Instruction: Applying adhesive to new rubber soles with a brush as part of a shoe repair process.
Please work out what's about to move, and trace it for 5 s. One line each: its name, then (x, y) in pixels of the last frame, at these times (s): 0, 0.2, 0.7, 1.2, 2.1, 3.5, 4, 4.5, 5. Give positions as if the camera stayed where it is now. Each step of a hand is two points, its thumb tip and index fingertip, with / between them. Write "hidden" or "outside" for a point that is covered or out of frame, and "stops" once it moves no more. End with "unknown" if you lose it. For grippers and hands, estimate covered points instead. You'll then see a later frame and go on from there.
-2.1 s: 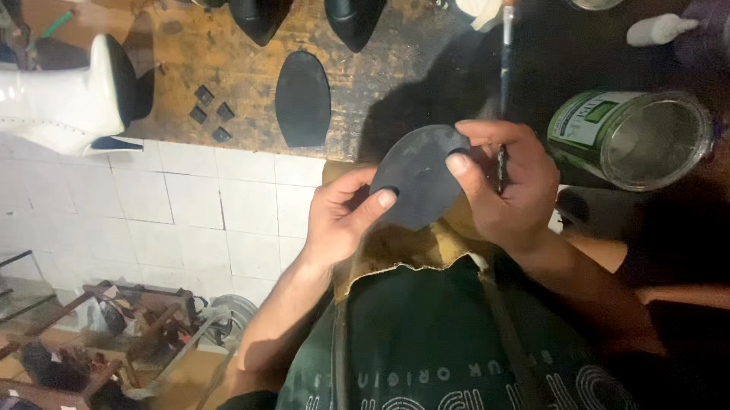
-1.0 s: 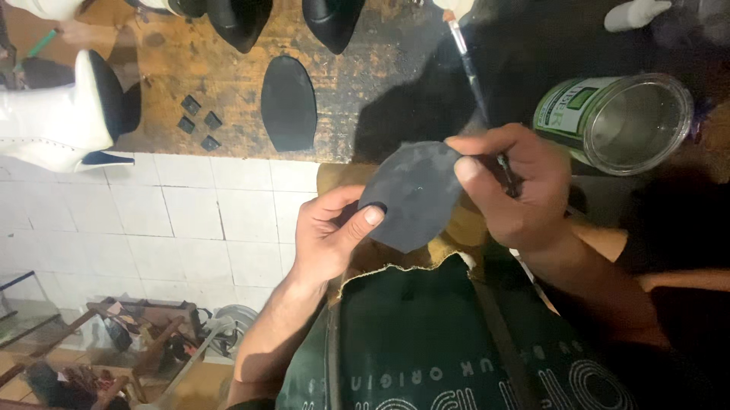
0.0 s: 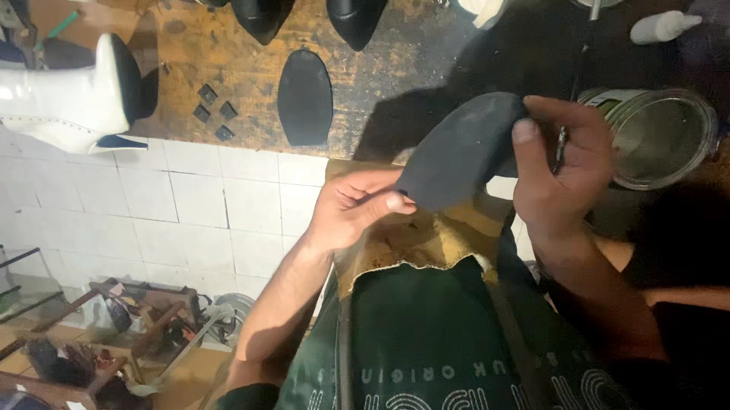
black rubber half sole: (462, 151) (446, 146) (417, 159) (413, 174) (397, 165) (399, 162) (412, 160) (414, 181) (413, 177)
thin glue brush: (577, 77) (564, 79) (522, 109) (555, 135) outside (729, 173) (630, 185) (507, 201) (464, 187)
left hand: (396, 201)/(408, 178) (384, 176)/(391, 162) (375, 159)/(370, 150) (360, 181)/(338, 130) (400, 174)/(397, 154) (402, 171)/(397, 154) (410, 167)/(405, 147) (410, 190)/(409, 163) (406, 186)/(401, 165)
right hand: (525, 126)/(538, 107) (509, 131)/(524, 111) (470, 155)/(488, 147) (477, 209)/(476, 199) outside outside unknown

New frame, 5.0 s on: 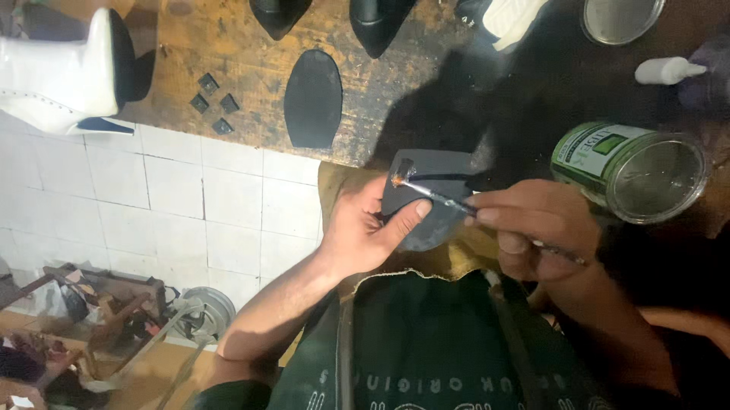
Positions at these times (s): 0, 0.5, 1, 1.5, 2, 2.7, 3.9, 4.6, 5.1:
black rubber half sole: (427, 198) (427, 199) (421, 196) (415, 183) (410, 176) (407, 177) (409, 172) stops
thin glue brush: (485, 218) (487, 210) (496, 211) (489, 213) (474, 217) (477, 199) (479, 202) (456, 223) (487, 216)
left hand: (420, 207)/(415, 185) (419, 207)/(416, 185) (418, 203)/(417, 180) (412, 190)/(411, 178) (404, 188)/(403, 181) (401, 186)/(401, 182) (401, 184)/(400, 178) (404, 186)/(402, 181) (403, 178)/(401, 169)
right hand: (503, 230)/(485, 214) (502, 225)/(488, 209) (507, 225)/(496, 209) (484, 258)/(472, 219) (476, 248)/(471, 219) (475, 234)/(474, 208) (478, 237)/(473, 206) (460, 244)/(455, 220) (479, 253)/(475, 231)

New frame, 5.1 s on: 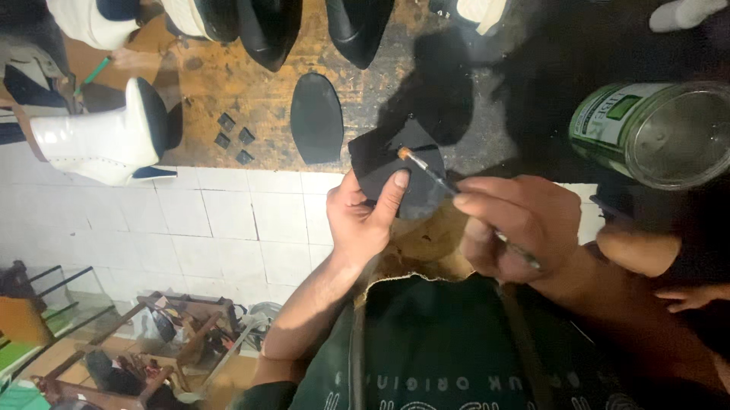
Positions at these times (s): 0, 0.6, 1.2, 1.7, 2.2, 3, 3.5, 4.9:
black rubber half sole: (397, 169) (394, 168) (392, 172) (390, 179) (394, 174) (412, 174) (418, 180) (411, 174)
thin glue brush: (465, 204) (439, 206) (532, 177) outside outside (628, 208) (527, 241) (488, 222)
left hand: (396, 177)/(392, 169) (395, 184)/(390, 173) (389, 179)/(381, 160) (408, 193)/(393, 168) (409, 188)/(397, 165) (422, 191)/(410, 172) (428, 195)/(418, 194) (420, 192)/(412, 178)
right hand: (467, 242)/(450, 221) (476, 232)/(467, 206) (543, 188)/(527, 172) outside outside unknown

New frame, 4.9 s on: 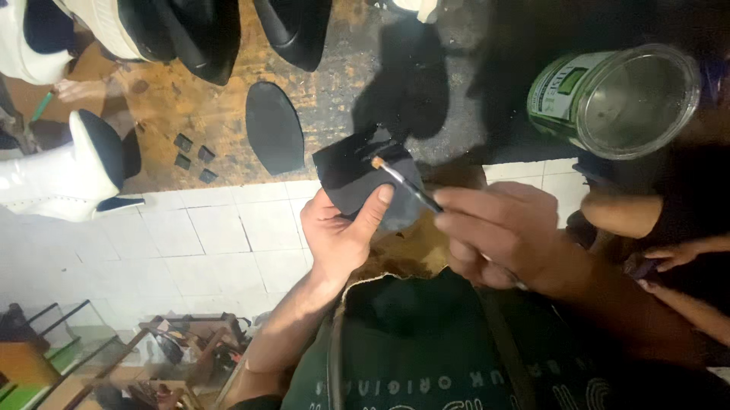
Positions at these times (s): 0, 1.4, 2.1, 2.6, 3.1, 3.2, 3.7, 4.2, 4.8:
black rubber half sole: (370, 178) (367, 178) (370, 181) (376, 183) (381, 189) (380, 190) (374, 182) (378, 183) (391, 186)
thin glue brush: (449, 219) (463, 192) (489, 166) (489, 181) (467, 184) (478, 165) (494, 206) (488, 203) (418, 223)
left hand: (382, 195)/(371, 182) (379, 191)/(370, 189) (380, 193)/(370, 193) (386, 198)/(375, 194) (390, 201)/(379, 193) (390, 202)/(380, 197) (384, 198)/(375, 189) (387, 195)/(379, 189) (398, 203)/(391, 200)
right hand: (467, 254)/(452, 228) (468, 208)/(458, 192) (489, 187)/(478, 171) (493, 195)/(486, 181) (479, 193)/(468, 184) (490, 180)/(474, 171) (497, 216)/(480, 201) (491, 210)/(481, 197) (429, 242)/(411, 223)

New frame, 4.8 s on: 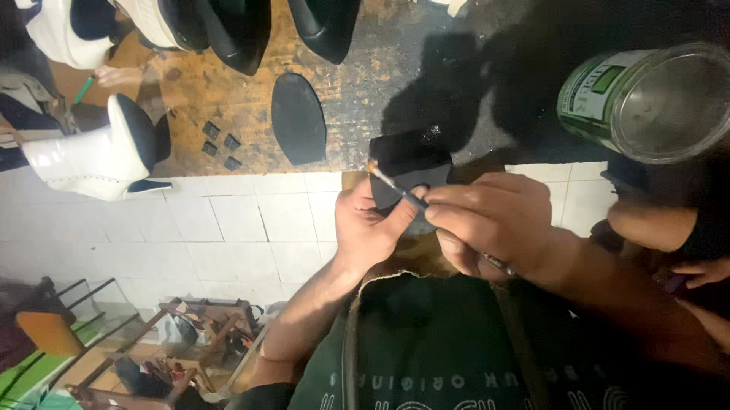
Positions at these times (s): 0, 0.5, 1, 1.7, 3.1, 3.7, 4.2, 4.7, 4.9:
black rubber half sole: (411, 179) (409, 182) (406, 183) (398, 178) (412, 182) (408, 184) (416, 176) (419, 167) (418, 163)
thin glue brush: (437, 215) (445, 230) (453, 219) (531, 192) outside outside (657, 168) (541, 210) (517, 187)
left hand: (417, 196)/(410, 193) (411, 200)/(403, 190) (408, 202)/(403, 191) (406, 193)/(394, 192) (403, 202)/(402, 186) (403, 204)/(399, 185) (410, 202)/(407, 191) (410, 199)/(404, 186) (409, 199)/(405, 183)
right hand: (446, 235)/(430, 215) (458, 232)/(440, 209) (463, 237)/(446, 216) (530, 199)/(521, 189) outside outside unknown

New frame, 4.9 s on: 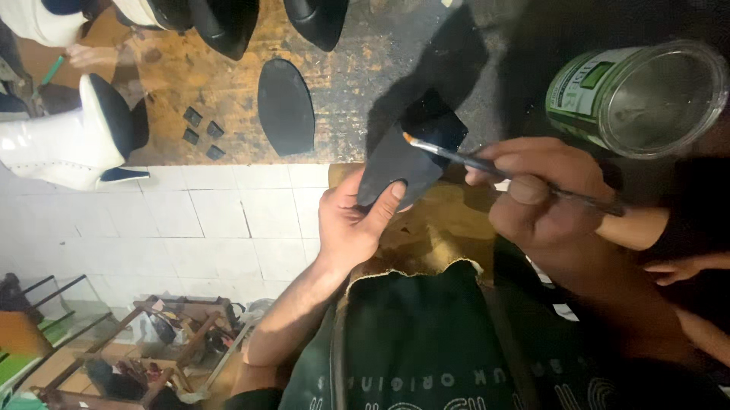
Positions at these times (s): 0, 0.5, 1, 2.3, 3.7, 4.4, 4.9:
black rubber half sole: (408, 153) (411, 150) (413, 149) (413, 144) (416, 147) (420, 148) (386, 137)
thin glue brush: (510, 174) (500, 182) (521, 163) (525, 163) (483, 177) (473, 193) (575, 199)
left hand: (399, 189)/(394, 173) (402, 188)/(398, 173) (402, 186)/(397, 172) (402, 178)/(397, 166) (398, 183)/(394, 163) (407, 183)/(402, 177) (379, 179)/(361, 150)
right hand: (513, 172)/(503, 163) (495, 180)/(483, 176) (515, 157)/(500, 151) (514, 172)/(511, 161) (483, 180)/(465, 176) (485, 194)/(464, 187) (625, 194)/(584, 189)

